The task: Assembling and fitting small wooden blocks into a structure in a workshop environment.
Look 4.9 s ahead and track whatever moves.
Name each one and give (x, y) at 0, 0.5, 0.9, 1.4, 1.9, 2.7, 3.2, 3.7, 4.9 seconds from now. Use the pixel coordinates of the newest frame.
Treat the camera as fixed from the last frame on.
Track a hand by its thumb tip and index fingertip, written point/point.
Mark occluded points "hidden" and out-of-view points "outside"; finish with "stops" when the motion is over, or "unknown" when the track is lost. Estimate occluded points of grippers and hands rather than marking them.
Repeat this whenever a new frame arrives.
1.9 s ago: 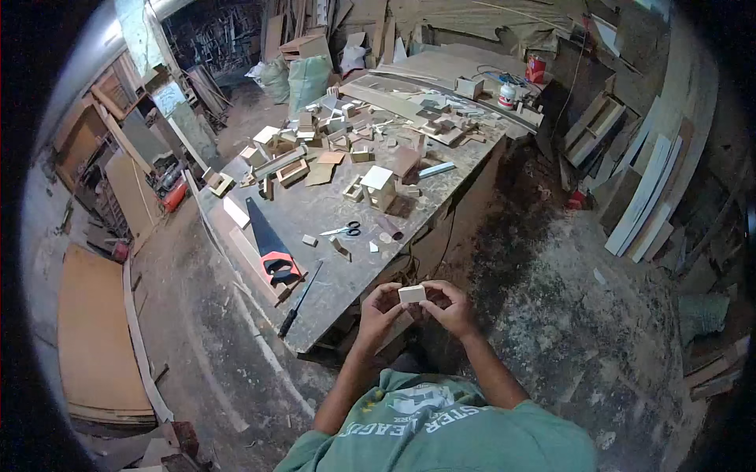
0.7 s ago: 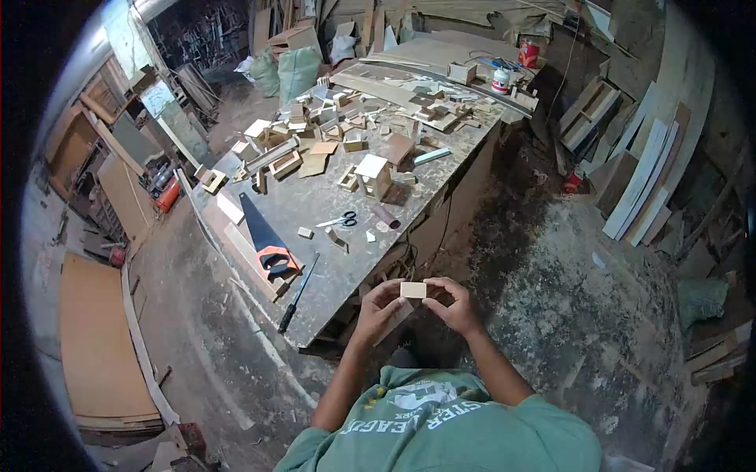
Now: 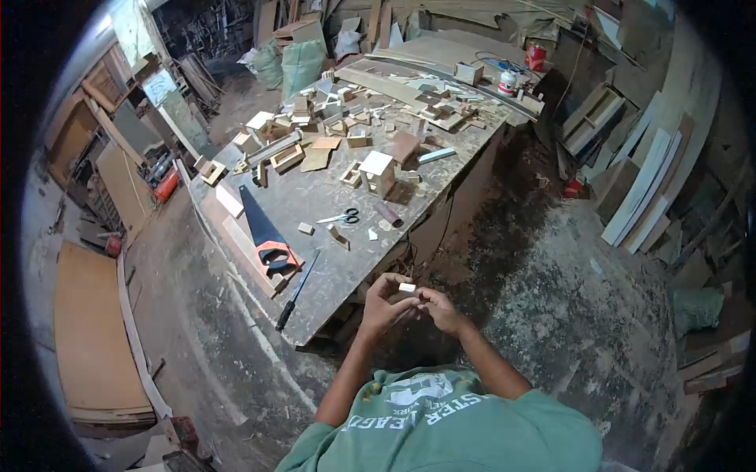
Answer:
small pale wooden block: (408, 288) (354, 286) (323, 292) (307, 296) (317, 291) (261, 259) (303, 248) (304, 253) (320, 213)
black-handled scissors: (344, 217) (344, 217) (344, 217) (344, 217) (344, 217) (344, 217) (344, 217) (341, 216) (368, 225)
left hand: (413, 297)/(404, 281) (350, 297)/(349, 284) (314, 301)/(320, 291) (295, 298)/(301, 289) (305, 293)/(311, 283) (259, 283)/(230, 291) (295, 253)/(293, 246) (300, 260)/(296, 255) (319, 219)/(318, 213)
right hand: (419, 307)/(409, 298) (366, 299)/(356, 303) (330, 297)/(330, 286) (314, 305)/(317, 300) (322, 298)/(327, 290) (361, 256)/(361, 252) (358, 234)/(358, 231) (355, 217)/(354, 216) (373, 241)/(371, 241)

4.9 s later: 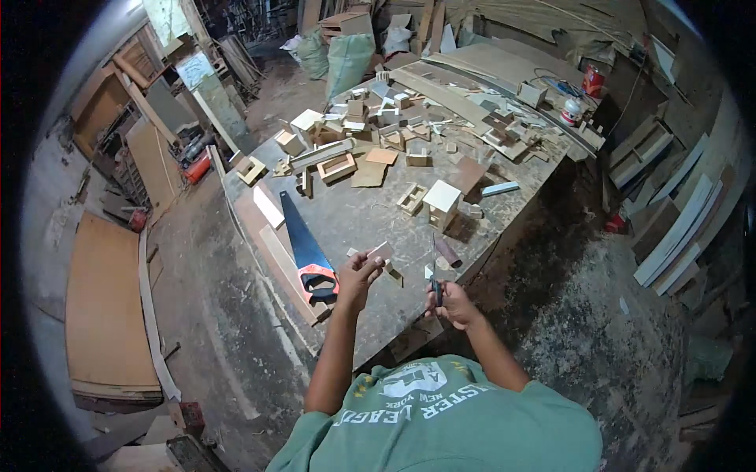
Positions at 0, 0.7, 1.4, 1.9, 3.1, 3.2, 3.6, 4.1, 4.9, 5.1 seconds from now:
small pale wooden block: (379, 253) (400, 255) (362, 316) (378, 326) (437, 262) (435, 258) (474, 215) (489, 201) (509, 184) (512, 183)
black-handled scissors: (435, 278) (431, 295) (407, 260) stops
left hand: (379, 261)/(376, 250) (402, 264)/(402, 260) (365, 319)/(364, 316) (374, 327)/(375, 315) (446, 258)/(442, 255) (443, 257)/(439, 255) (480, 215)/(478, 215) (495, 202)/(492, 201) (513, 186)/(509, 183) (515, 185)/(512, 182)
right hand: (436, 293)/(431, 289) (423, 311)/(424, 307) (413, 270)/(417, 267) (447, 311)/(448, 310) (548, 269)/(548, 271) (545, 263)/(545, 266) (526, 218)/(531, 223) (532, 203)/(533, 207) (539, 177)/(537, 178) (544, 178)/(544, 180)

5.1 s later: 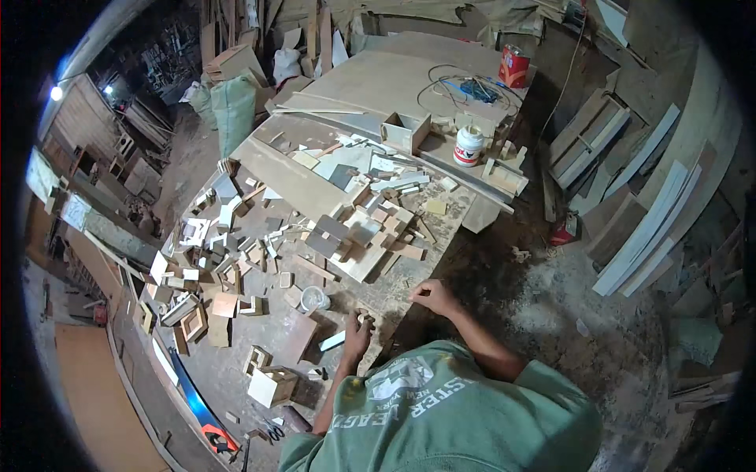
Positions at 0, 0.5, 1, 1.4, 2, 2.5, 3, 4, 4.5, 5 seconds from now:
small pale wooden block: (364, 317) (348, 329) (350, 321) (367, 295) (375, 292) (399, 252) (402, 256) (403, 268) (408, 268) (413, 273)
thin wooden strip: (425, 230) (425, 230) (425, 230) (419, 231) (427, 228) (408, 243) (395, 237) (394, 251) (400, 252) (402, 255)
left hand: (367, 320)/(365, 315) (357, 328)/(358, 326) (351, 320)/(351, 317) (370, 295)/(371, 295) (381, 292)/(374, 290) (406, 254)/(398, 251) (407, 258)/(405, 254) (404, 264)/(409, 266) (410, 265)/(412, 269) (414, 267)/(416, 270)
right hand: (412, 296)/(414, 296) (413, 295)/(413, 289) (427, 253)/(427, 248) (423, 244)/(426, 237) (431, 239)/(428, 228) (417, 254)/(416, 250) (410, 243)/(413, 249) (412, 269)/(415, 276) (417, 269)/(421, 275) (421, 270)/(424, 275)

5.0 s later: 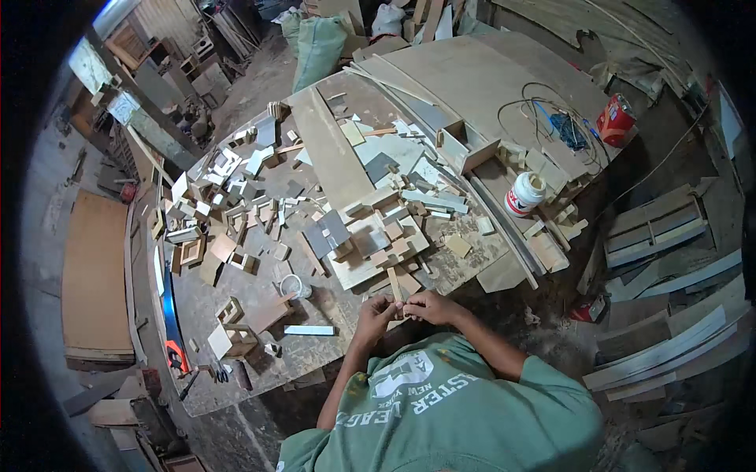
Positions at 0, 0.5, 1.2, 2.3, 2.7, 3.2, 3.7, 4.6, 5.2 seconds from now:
small pale wooden block: (396, 309) (394, 306) (358, 308) stops
thin wooden strip: (395, 286) (406, 277) (435, 272) stops
flat brown wood piece: (416, 209) (416, 209) (416, 209) (416, 209) (416, 209) (417, 206) (423, 209) (428, 220) (439, 209)
left hand: (399, 304)/(400, 307) (396, 306)/(399, 302) (367, 316)/(355, 302) (363, 313)/(351, 307) stops
right hand: (406, 309)/(408, 313) (412, 302)/(418, 303) (449, 262)/(453, 263) (461, 210)/(462, 208) (459, 222)/(452, 215) (427, 216)/(416, 199) (427, 226)/(419, 211) (434, 232)/(435, 204) (441, 222)/(445, 208)

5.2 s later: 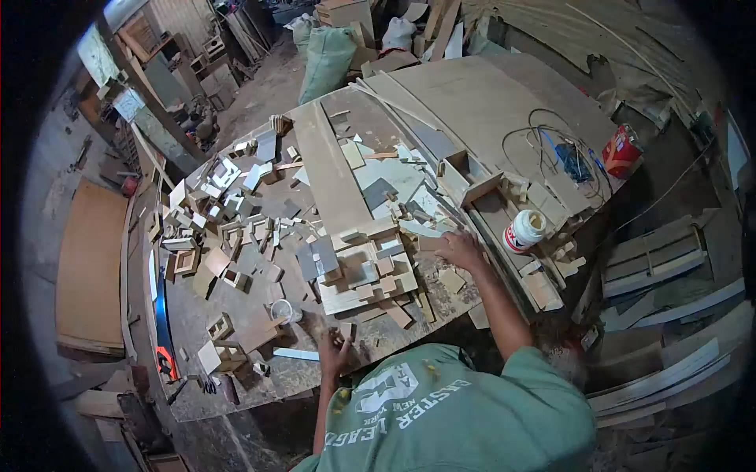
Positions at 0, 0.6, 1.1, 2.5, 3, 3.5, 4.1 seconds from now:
small pale wooden block: (347, 333) (368, 298) (359, 309) (364, 349) (311, 383) (242, 407) (196, 389)
flat brown wood piece: (431, 244) (386, 304) (376, 306) hidden hidden hidden hidden
left hand: (347, 342)/(337, 334) (382, 306)/(379, 298) (373, 310)/(370, 308) (365, 360)/(371, 354) (315, 387)/(323, 383) (248, 405)/(254, 407) (198, 388)/(194, 385)
right hand: (433, 255)/(437, 241) (397, 289)/(390, 309) (388, 318)/(403, 319) (430, 296)/(429, 278) (320, 349)/(314, 344) (286, 381)/(281, 378) (287, 392)/(282, 387)

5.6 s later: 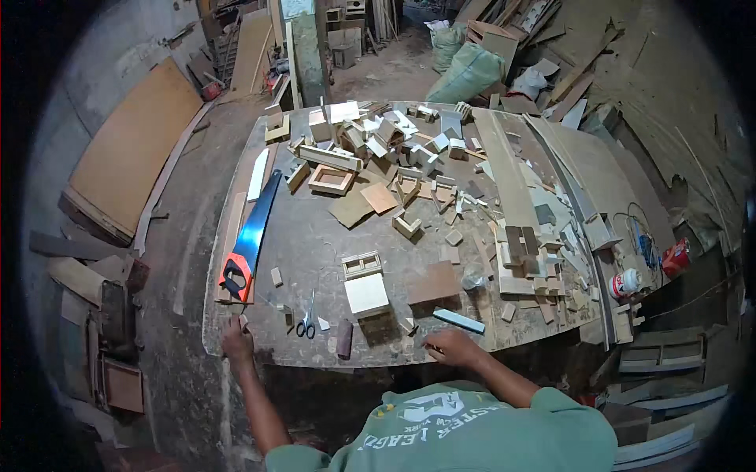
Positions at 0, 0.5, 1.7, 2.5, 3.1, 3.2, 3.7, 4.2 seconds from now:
small pale wooden block: (242, 321) (305, 360) (501, 340) (528, 356) (525, 361) (525, 356) (529, 345) (520, 336)
long narrow blade with black handle: (240, 316) (346, 368) (496, 350) (517, 359) (515, 359) (511, 360) (509, 345) (507, 337)
left hand: (242, 327)/(238, 322) (323, 355)/(315, 354) (500, 356)/(503, 352) (528, 366)/(525, 378) (523, 368)/(527, 374) (523, 364)/(523, 376) (532, 352)/(524, 367) (525, 348)/(515, 353)
right hand: (428, 353)/(425, 345) (386, 378)/(376, 357) (523, 359)/(528, 350) (538, 369)/(540, 366) (542, 362)/(541, 360) (534, 368)/(534, 364) (529, 355)/(535, 353) (525, 351)/(529, 350)

